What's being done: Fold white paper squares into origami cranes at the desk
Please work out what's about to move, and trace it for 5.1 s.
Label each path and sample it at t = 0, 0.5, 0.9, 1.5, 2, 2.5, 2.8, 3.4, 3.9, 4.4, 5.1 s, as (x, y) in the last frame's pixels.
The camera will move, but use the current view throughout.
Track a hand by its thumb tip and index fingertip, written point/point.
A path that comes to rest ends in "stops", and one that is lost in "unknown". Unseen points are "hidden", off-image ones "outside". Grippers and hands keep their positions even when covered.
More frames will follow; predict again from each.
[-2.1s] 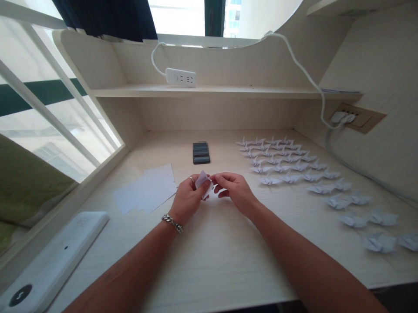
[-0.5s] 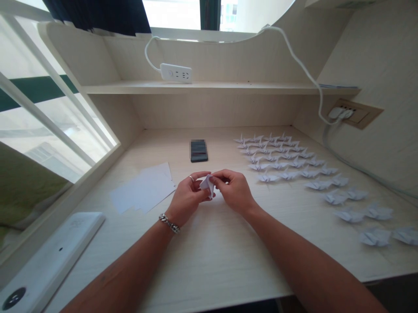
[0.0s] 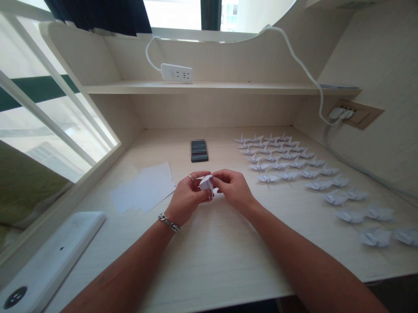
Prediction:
left hand: (216, 192)/(210, 175) (215, 188)/(210, 174) (216, 190)/(210, 175) (215, 188)/(210, 176) (211, 186)/(209, 173) (211, 185)/(210, 175) (211, 184)/(209, 177) (209, 183)/(209, 178) (210, 184)/(207, 179) (210, 178)/(207, 186) (206, 176)/(206, 178)
right hand: (210, 179)/(209, 178) (211, 179)/(209, 178) (211, 180)/(208, 179) (210, 181)/(208, 179) (208, 182)/(210, 175) (211, 183)/(211, 177) (210, 183)/(209, 178) (211, 183)/(210, 178) (209, 182)/(208, 179) (207, 180)/(208, 183) (207, 183)/(208, 187)

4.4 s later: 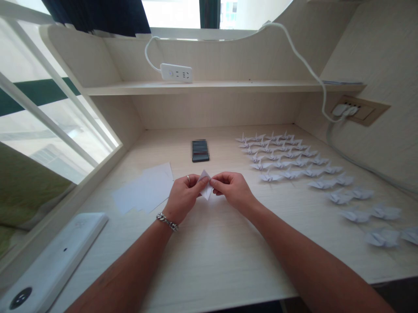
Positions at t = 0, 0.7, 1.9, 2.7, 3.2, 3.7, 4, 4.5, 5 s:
partly folded white origami paper: (206, 185) (207, 187) (213, 183) (209, 182) (209, 183) (210, 187) (210, 188) (211, 196) (210, 197)
left hand: (211, 178)/(209, 186) (207, 176)/(207, 178) (211, 179)/(214, 179) (210, 178)/(207, 183) (211, 179)/(208, 183) (213, 183)/(209, 188) (216, 184)/(211, 188) (217, 194)/(212, 197) (216, 192)/(212, 198)

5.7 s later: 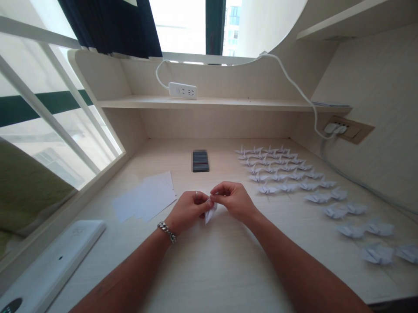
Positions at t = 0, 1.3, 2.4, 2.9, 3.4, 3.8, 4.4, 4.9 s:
left hand: (215, 204)/(212, 209) (215, 204)/(211, 207) (218, 206)/(211, 205) (213, 191)/(211, 198) (214, 196)/(209, 198) (219, 200)/(213, 202) (217, 205)/(214, 204) (215, 204)/(213, 204)
right hand: (210, 197)/(211, 194) (215, 187)/(212, 185) (212, 194)/(212, 188) (211, 192)/(212, 186) (211, 194)/(212, 188) (212, 193)/(213, 187) (213, 194)/(212, 191) (211, 193)/(215, 192)

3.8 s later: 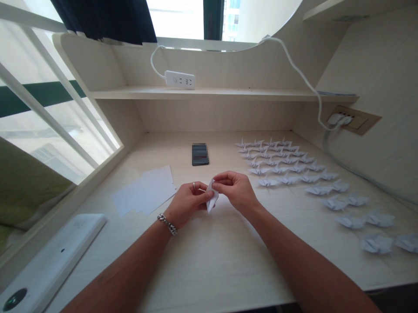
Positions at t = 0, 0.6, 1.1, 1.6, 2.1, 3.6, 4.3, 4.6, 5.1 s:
left hand: (218, 193)/(212, 195) (216, 198)/(213, 197) (215, 197)/(213, 197) (212, 189)/(210, 187) (214, 190)/(212, 188) (209, 188)/(211, 190) (211, 195)/(214, 194) (213, 194)/(215, 196) (214, 195)/(216, 199)

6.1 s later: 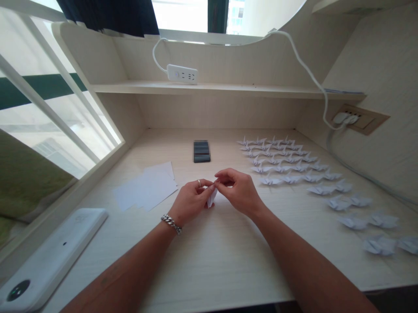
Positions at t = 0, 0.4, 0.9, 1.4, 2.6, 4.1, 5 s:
partly folded white origami paper: (212, 195) (212, 196) (213, 190) (216, 182) (216, 180) (220, 176) (220, 175)
left hand: (218, 186)/(218, 190) (216, 189)/(216, 194) (218, 184)/(216, 181) (216, 183)/(212, 179) (218, 186)/(209, 178) (221, 185)/(214, 181) (223, 187)/(215, 180)
right hand: (218, 184)/(215, 177) (219, 185)/(215, 181) (214, 182)/(215, 171) (215, 178)/(212, 178) (214, 176)/(212, 177) (219, 171)/(217, 172) (218, 171)/(217, 172)

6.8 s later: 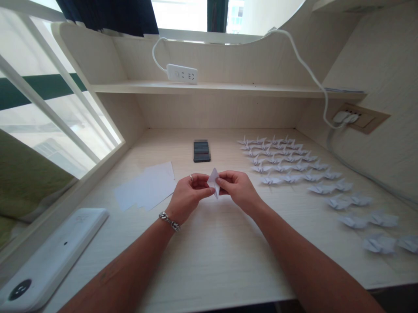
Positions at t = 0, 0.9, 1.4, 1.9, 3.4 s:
left hand: (217, 190)/(211, 181) (213, 184)/(211, 182) (211, 182)/(211, 181) (219, 186)/(213, 185) (211, 183)/(210, 186)

